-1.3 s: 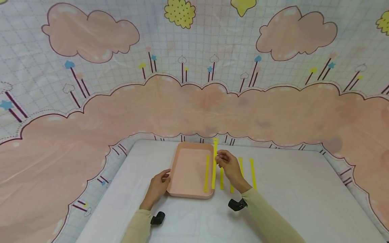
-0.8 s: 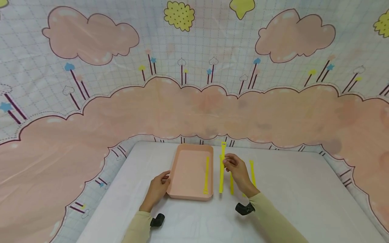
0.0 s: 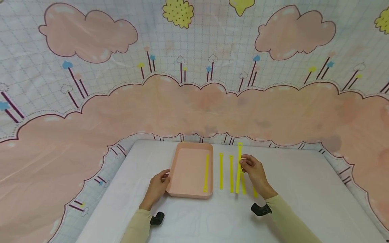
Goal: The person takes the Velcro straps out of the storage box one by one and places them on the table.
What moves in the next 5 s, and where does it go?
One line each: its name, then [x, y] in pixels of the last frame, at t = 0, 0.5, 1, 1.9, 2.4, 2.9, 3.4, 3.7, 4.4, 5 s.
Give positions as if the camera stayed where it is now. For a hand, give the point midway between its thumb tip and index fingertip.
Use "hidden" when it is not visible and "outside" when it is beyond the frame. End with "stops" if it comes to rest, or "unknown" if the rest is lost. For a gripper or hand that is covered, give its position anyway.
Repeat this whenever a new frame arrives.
yellow Velcro strap: [239, 169] [250, 170] [258, 173] [264, 175] [264, 178] stops
right hand: [236, 159] [248, 161] [256, 163] [259, 167] [260, 170] [259, 170] [252, 167] [247, 164] [229, 166] [216, 167]

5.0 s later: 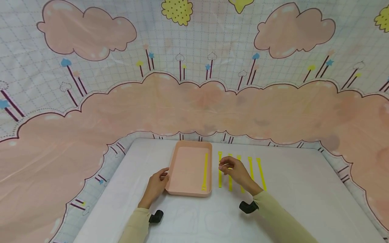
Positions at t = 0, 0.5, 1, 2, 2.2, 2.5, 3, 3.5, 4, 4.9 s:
yellow Velcro strap: [206, 171] [206, 171] [206, 171] [206, 171] [206, 171] [206, 172] [203, 172] [202, 172] [201, 176] [194, 176]
right hand: [215, 165] [206, 164] [198, 166] [194, 175] [195, 175] [197, 179] [196, 176] [196, 176] [194, 178] [189, 175]

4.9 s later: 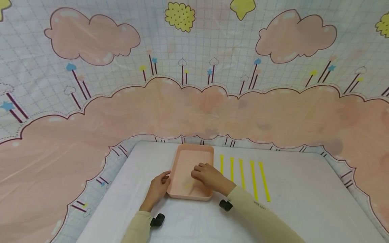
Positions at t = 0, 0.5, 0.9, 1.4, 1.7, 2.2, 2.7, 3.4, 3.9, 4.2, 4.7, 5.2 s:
yellow Velcro strap: [196, 180] [193, 173] [195, 168] [200, 164] [204, 162] [213, 163] [224, 167] [243, 171] [253, 173] [258, 174] [268, 177] [274, 180]
right hand: [191, 178] [189, 174] [190, 168] [194, 159] [200, 155] [209, 154] [221, 158] [239, 160] [249, 162] [254, 163] [263, 165] [269, 168]

